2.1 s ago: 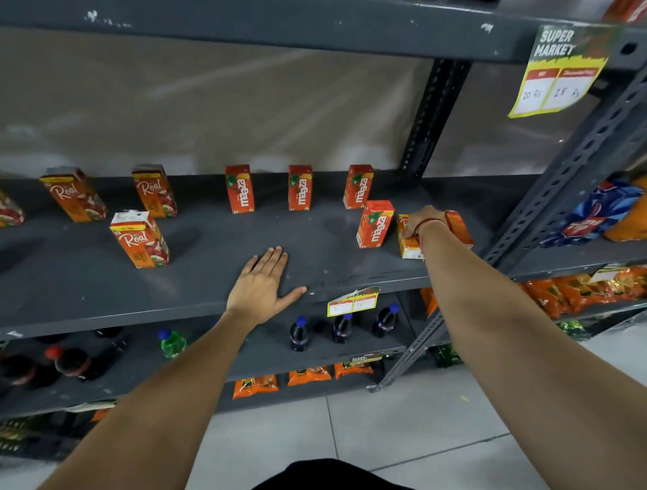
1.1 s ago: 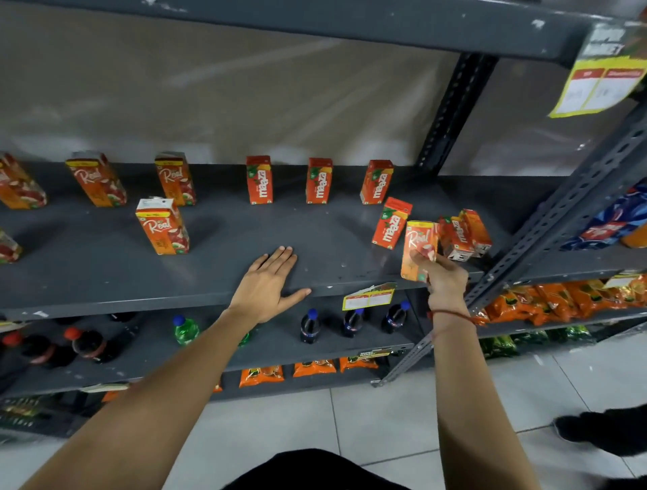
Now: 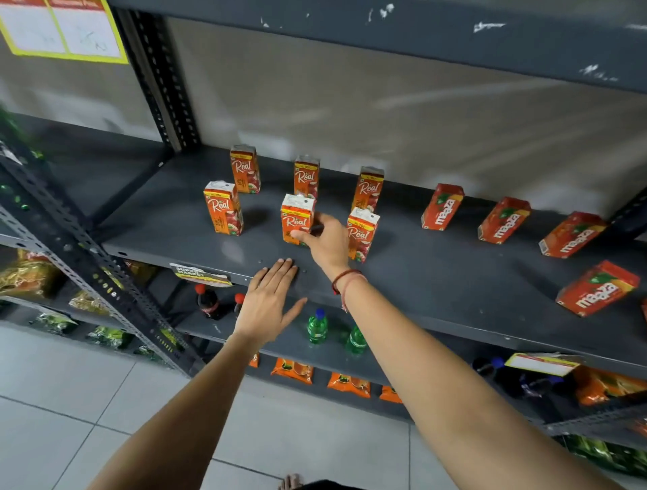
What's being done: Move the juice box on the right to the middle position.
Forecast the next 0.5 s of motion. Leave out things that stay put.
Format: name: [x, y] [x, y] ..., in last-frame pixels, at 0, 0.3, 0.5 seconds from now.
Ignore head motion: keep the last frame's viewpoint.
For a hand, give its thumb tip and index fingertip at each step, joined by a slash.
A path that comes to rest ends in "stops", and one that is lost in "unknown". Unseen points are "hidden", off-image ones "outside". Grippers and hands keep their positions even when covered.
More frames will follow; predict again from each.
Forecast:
left hand: [304, 297]/[292, 272] [306, 295]/[292, 272] [316, 294]/[302, 276]
right hand: [292, 229]/[304, 223] [293, 236]/[305, 225] [313, 255]/[321, 244]

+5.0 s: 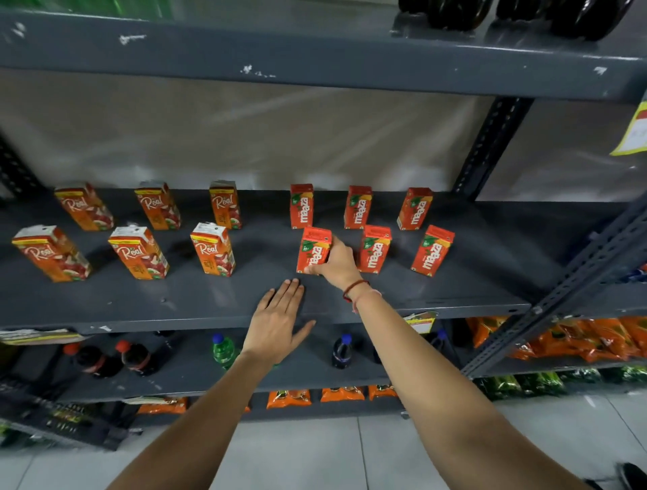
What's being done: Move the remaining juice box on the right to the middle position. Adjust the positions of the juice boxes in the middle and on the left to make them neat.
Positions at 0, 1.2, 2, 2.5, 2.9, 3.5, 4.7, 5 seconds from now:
left hand: [311, 319]/[297, 287] [377, 269]/[351, 241] [368, 287]/[342, 249] [204, 279]/[199, 291] [205, 267]/[171, 266] [226, 274]/[208, 243] [137, 292]/[131, 282] [54, 292]/outside
right hand: [303, 270]/[317, 240] [425, 272]/[429, 252] [429, 278]/[445, 262] [337, 264]/[345, 266] [305, 279]/[330, 246] [301, 273]/[312, 251] [260, 289]/[266, 294] [156, 289]/[174, 266]

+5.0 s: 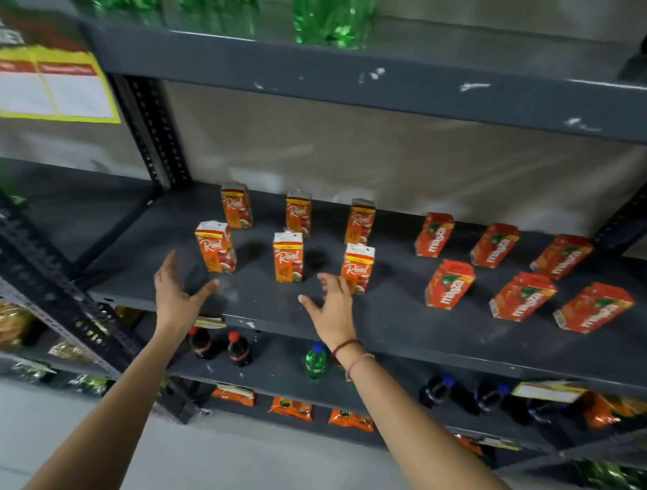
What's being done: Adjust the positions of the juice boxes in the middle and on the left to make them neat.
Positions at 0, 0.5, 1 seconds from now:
left hand: [215, 282]/[177, 253] [223, 279]/[219, 244] [224, 273]/[226, 253]
right hand: [300, 297]/[315, 276] [283, 282]/[301, 261] [278, 283]/[296, 263]

